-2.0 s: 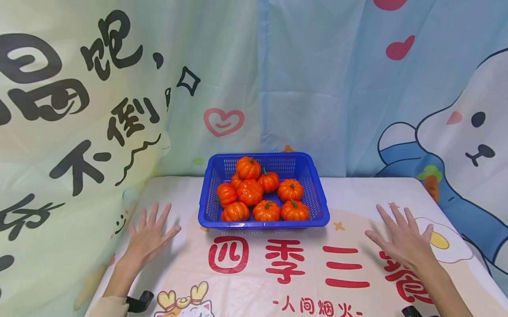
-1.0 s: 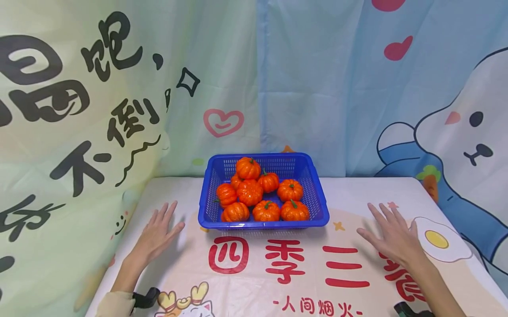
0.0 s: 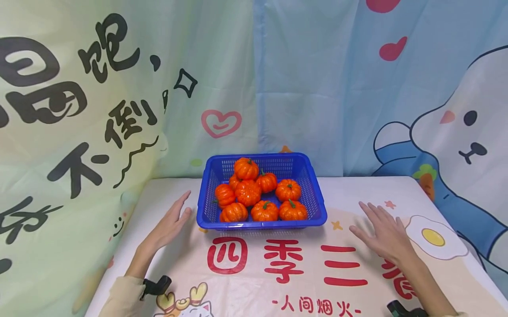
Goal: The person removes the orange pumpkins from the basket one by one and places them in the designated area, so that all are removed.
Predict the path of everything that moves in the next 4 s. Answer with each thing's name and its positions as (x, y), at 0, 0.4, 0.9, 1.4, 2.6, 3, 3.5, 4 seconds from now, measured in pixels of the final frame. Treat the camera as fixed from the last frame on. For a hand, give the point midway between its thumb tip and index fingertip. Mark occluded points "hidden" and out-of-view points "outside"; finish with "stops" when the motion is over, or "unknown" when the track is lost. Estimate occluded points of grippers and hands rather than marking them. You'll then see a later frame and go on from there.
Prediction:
left hand: (199, 197) (206, 196) (214, 186) stops
right hand: (357, 213) (355, 211) (352, 204) (340, 192) (290, 177) (277, 170) (262, 161) (254, 163)

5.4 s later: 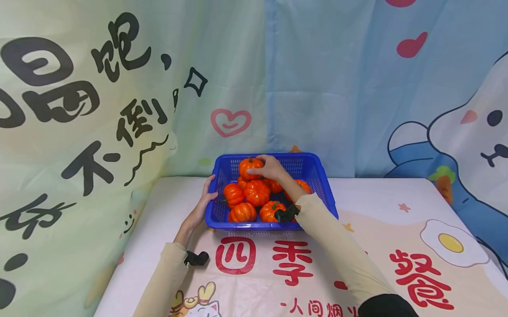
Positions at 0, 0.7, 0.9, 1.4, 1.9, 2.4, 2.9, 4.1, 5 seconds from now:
small orange pumpkin: (252, 169) (257, 172) (262, 177) (267, 206) (276, 229) (312, 230) (345, 209) (346, 188) hidden
right hand: (259, 164) (265, 167) (270, 173) (276, 201) (285, 223) (320, 224) (354, 203) (354, 184) unknown

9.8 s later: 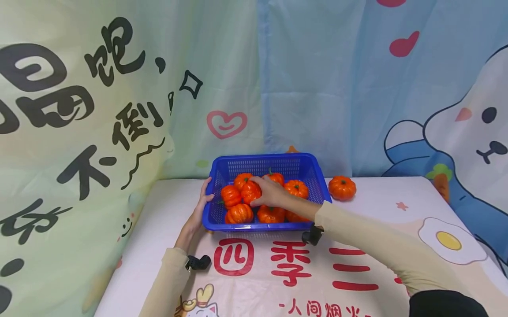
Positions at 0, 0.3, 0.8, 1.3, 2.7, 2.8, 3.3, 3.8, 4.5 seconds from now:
small orange pumpkin: (252, 193) (253, 190) (269, 197) (282, 208) (317, 199) (320, 198) (328, 192) (343, 185) (353, 183)
right hand: (256, 190) (257, 188) (274, 195) (287, 204) (319, 195) (323, 194) (332, 185) (345, 180) (354, 176)

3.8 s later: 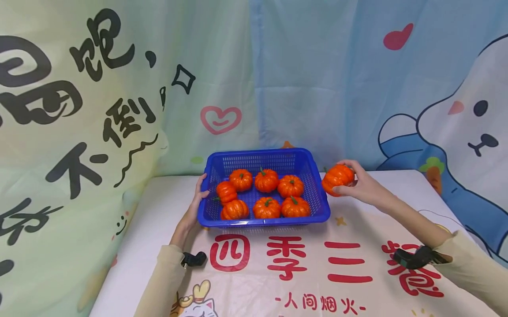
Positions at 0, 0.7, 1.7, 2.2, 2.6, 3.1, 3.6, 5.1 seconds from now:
small orange pumpkin: (338, 180) (348, 178) (372, 180) (373, 180) (371, 180) (366, 185) stops
right hand: (340, 175) (348, 171) (378, 171) (377, 175) (375, 177) (371, 182) (371, 183) (332, 180)

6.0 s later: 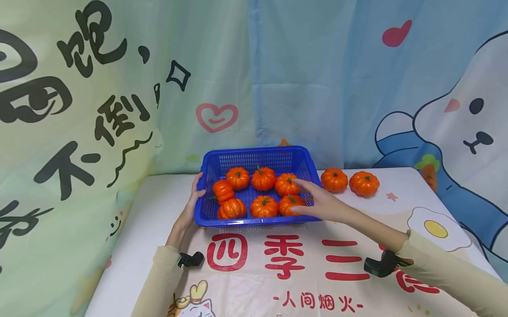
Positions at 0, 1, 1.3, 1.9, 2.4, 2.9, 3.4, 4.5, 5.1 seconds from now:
small orange pumpkin: (223, 190) (223, 190) (223, 190) (223, 190) (222, 190) (222, 189) (226, 185) (271, 173) (278, 182)
right hand: (298, 192) (255, 192) (245, 188) (229, 185) (226, 189) (225, 190) (229, 184) (276, 170) (287, 178)

